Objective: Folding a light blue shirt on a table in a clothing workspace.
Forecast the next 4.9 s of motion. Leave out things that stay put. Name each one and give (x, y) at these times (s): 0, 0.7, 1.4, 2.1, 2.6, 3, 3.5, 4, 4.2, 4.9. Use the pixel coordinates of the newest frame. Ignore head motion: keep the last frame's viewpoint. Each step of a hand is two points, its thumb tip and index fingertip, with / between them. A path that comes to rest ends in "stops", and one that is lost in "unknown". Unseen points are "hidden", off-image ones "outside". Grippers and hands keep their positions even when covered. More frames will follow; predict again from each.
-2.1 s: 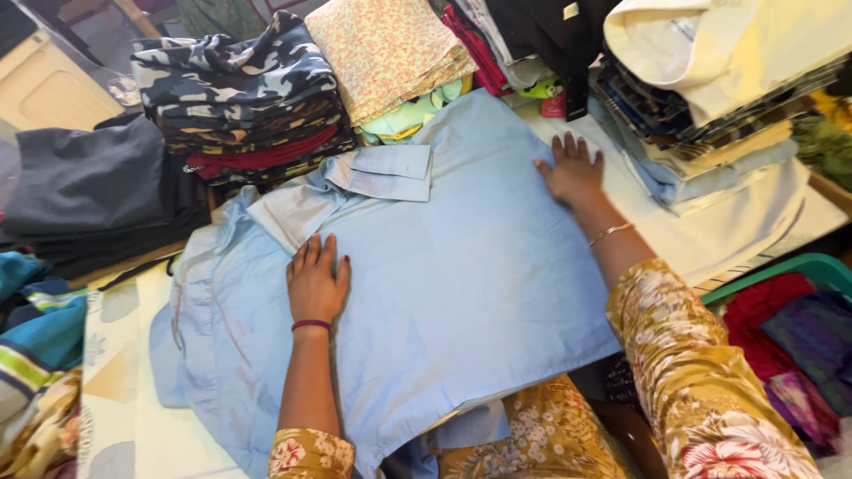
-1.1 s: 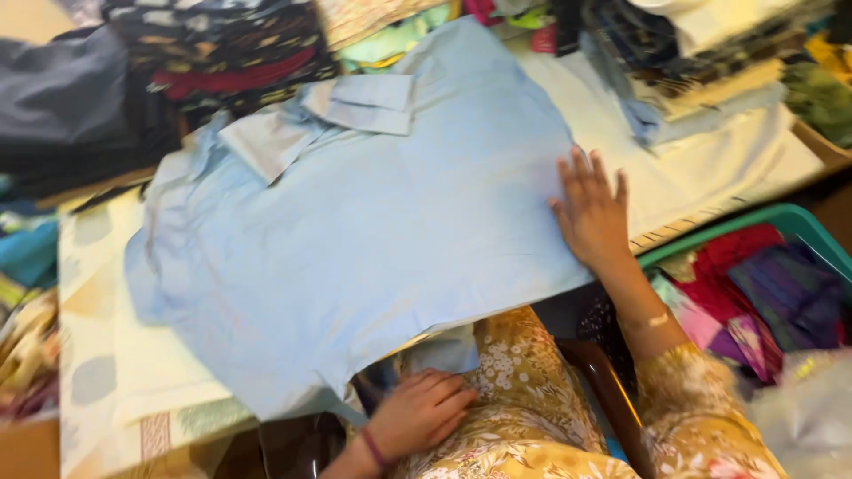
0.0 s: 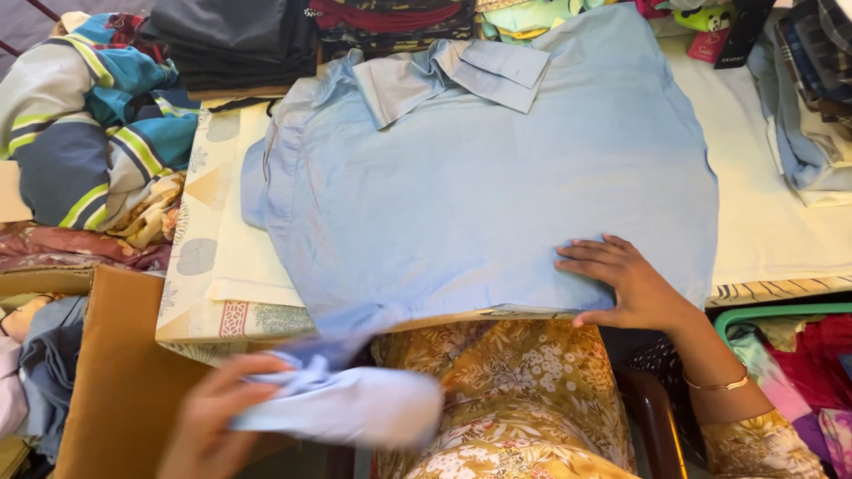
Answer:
light blue long-sleeved shirt: (479, 186) (470, 155) (472, 146) (468, 146) stops
left hand: (265, 412)/(278, 391) (173, 109)/(175, 103) (305, 166)/(289, 151) (312, 195)/(295, 192) (353, 160)/(354, 137) (416, 148)/(416, 146) (419, 142)/(418, 141) (499, 198)/(502, 183) (478, 211)/(465, 142) (373, 192)/(372, 176)
right hand: (574, 328)/(558, 264) (694, 224)/(683, 208) (659, 129)/(664, 133) (642, 124)/(665, 122) (644, 121)/(657, 128) (643, 123)/(659, 126) (643, 135)/(664, 123) (522, 204)/(515, 195) (585, 192)/(601, 131) (567, 168)/(573, 133)

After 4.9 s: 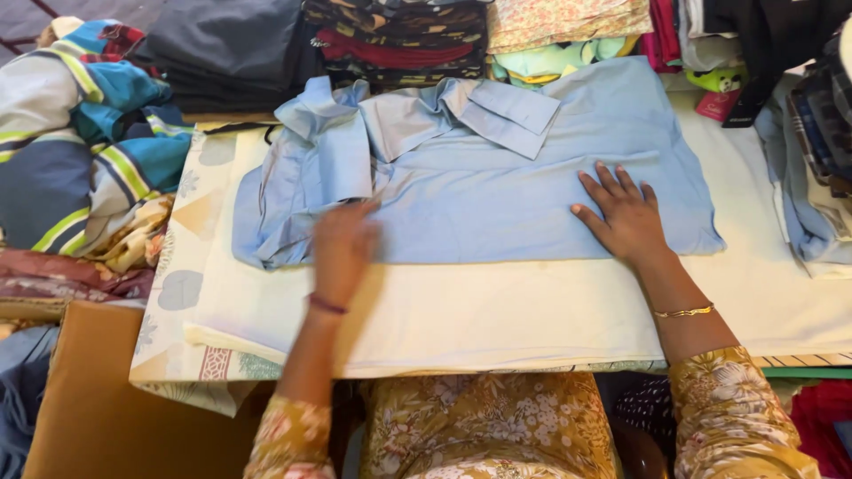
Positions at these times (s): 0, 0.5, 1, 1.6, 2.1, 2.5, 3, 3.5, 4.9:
left hand: (374, 225)/(373, 208) (243, 239)/(249, 240) (261, 251)/(265, 248) (241, 236)/(251, 245) (232, 229)/(244, 251) (268, 229)/(262, 239) (255, 222)/(253, 232) (344, 180)/(344, 166) (270, 247)/(270, 254)
right hand: (575, 212)/(583, 176) (573, 211)/(583, 176) (701, 213)/(717, 199) (690, 248)/(715, 245) (704, 244)/(712, 241) (663, 221)/(695, 196) (578, 187)/(591, 157) (595, 191)/(613, 163) (438, 68)/(441, 66)

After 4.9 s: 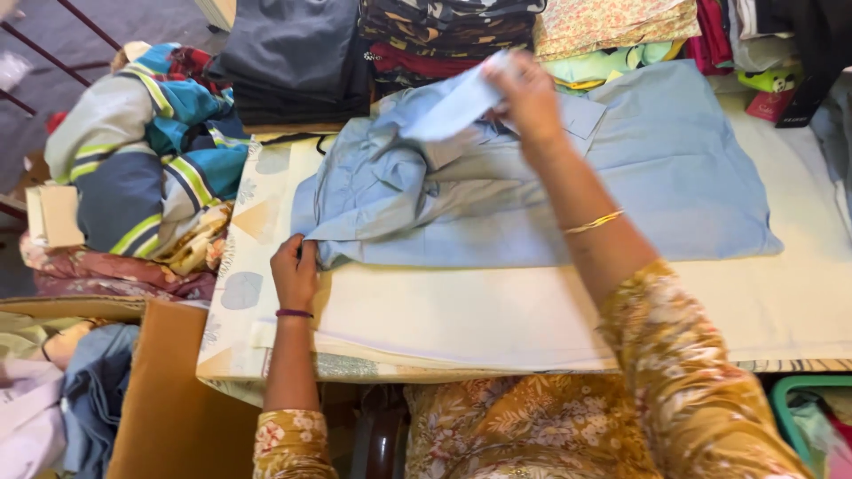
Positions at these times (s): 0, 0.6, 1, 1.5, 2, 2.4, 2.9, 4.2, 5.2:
light blue long-sleeved shirt: (526, 186) (517, 186) (514, 188) (496, 189) (508, 192) (523, 182) (511, 181) (521, 185) (526, 180)
left hand: (316, 241)/(315, 248) (292, 252)/(294, 250) (308, 255)/(298, 249) (297, 262)/(300, 254) (301, 256)/(303, 253) (308, 251)/(314, 253) (465, 224)/(472, 188) (394, 167)/(413, 164) (436, 198)/(437, 169)
right hand: (487, 69)/(489, 67) (820, 43)/(817, 27) (743, 93)/(746, 89) (740, 183)/(754, 171) (461, 160)/(458, 150) (445, 163)/(452, 150) (499, 211)/(497, 179) (609, 147)/(621, 99) (471, 230)/(469, 191)

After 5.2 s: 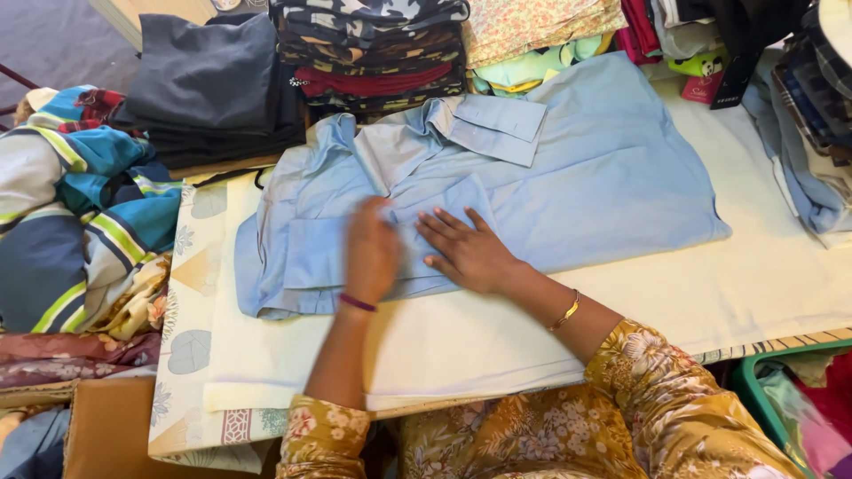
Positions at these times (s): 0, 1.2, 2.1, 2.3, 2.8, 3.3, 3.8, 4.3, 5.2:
light blue long-sleeved shirt: (479, 200) (477, 202) (491, 252) (483, 241) (490, 249) (502, 265) (505, 280) (497, 284) (504, 284)
left hand: (390, 230)/(386, 200) (290, 295)/(306, 265) (378, 283)/(362, 247) (454, 196)/(447, 163) (376, 119)/(357, 103) (243, 194)/(241, 177) (403, 276)/(413, 256) (459, 275)/(459, 248) (334, 206)/(311, 207)
right hand: (431, 258)/(423, 218) (687, 227)/(713, 231) (636, 227)/(639, 202) (579, 171)/(579, 160) (577, 171)/(577, 153) (600, 157)/(587, 130) (654, 235)/(651, 217) (668, 230)/(662, 219) (612, 217)/(624, 185)

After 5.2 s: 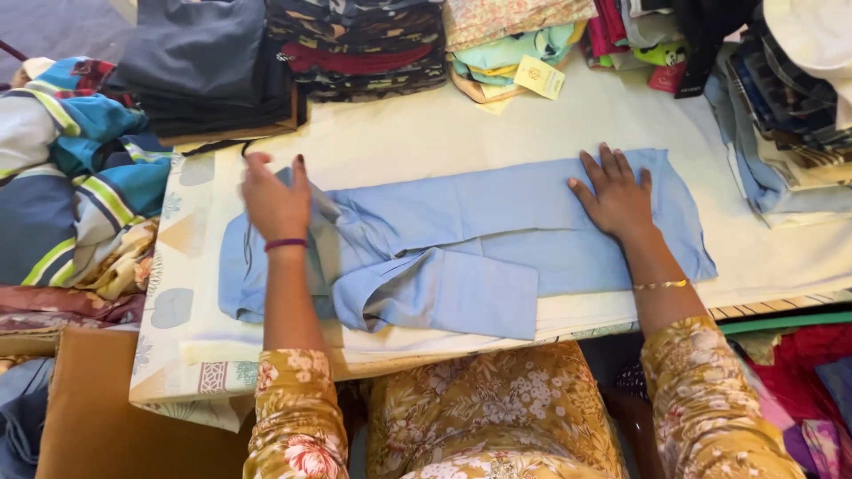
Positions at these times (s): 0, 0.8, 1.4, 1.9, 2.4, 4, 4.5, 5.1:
light blue long-sleeved shirt: (466, 242) (471, 243) (456, 242) (445, 234) (445, 230) (463, 208) (453, 207) (448, 212)
left hand: (303, 161)/(281, 162) (253, 175)/(231, 183) (254, 198)/(257, 192) (238, 186)/(241, 179) (267, 189)/(260, 184) (263, 184)/(268, 179) (260, 182)/(267, 180) (289, 170)/(273, 158)
right hand: (570, 181)/(583, 152) (566, 185)/(580, 155) (629, 166)/(656, 148) (647, 137)/(668, 133) (501, 171)/(521, 122) unknown

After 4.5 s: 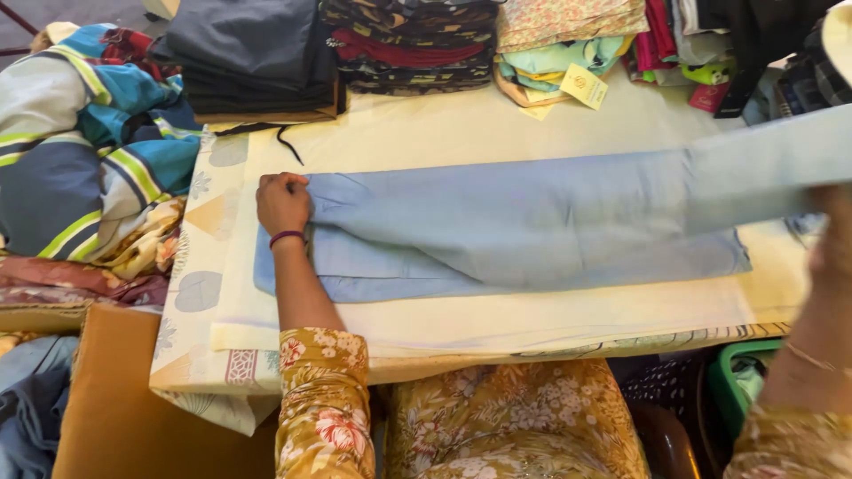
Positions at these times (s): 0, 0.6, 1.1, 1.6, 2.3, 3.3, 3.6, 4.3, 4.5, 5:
light blue long-sleeved shirt: (499, 226) (494, 232) (491, 227) (486, 229) (482, 235) (504, 234) (505, 234) (484, 237) stops
left hand: (295, 185)/(302, 183) (331, 176)/(316, 163) (451, 248)/(457, 244) (426, 188)/(413, 159) (354, 181)/(318, 161) (381, 195)/(414, 160) (361, 210)/(360, 175) (378, 190)/(362, 158) (463, 230)/(462, 194) (401, 202)/(378, 176)
right hand: (811, 194)/(829, 190) (725, 202)/(745, 183) (581, 238)/(578, 230) (521, 222)/(513, 186) (694, 202)/(720, 200) (494, 181)/(499, 92) (523, 179)/(514, 146) (470, 272)/(463, 206) (454, 246)/(451, 201) (509, 202)/(523, 169)

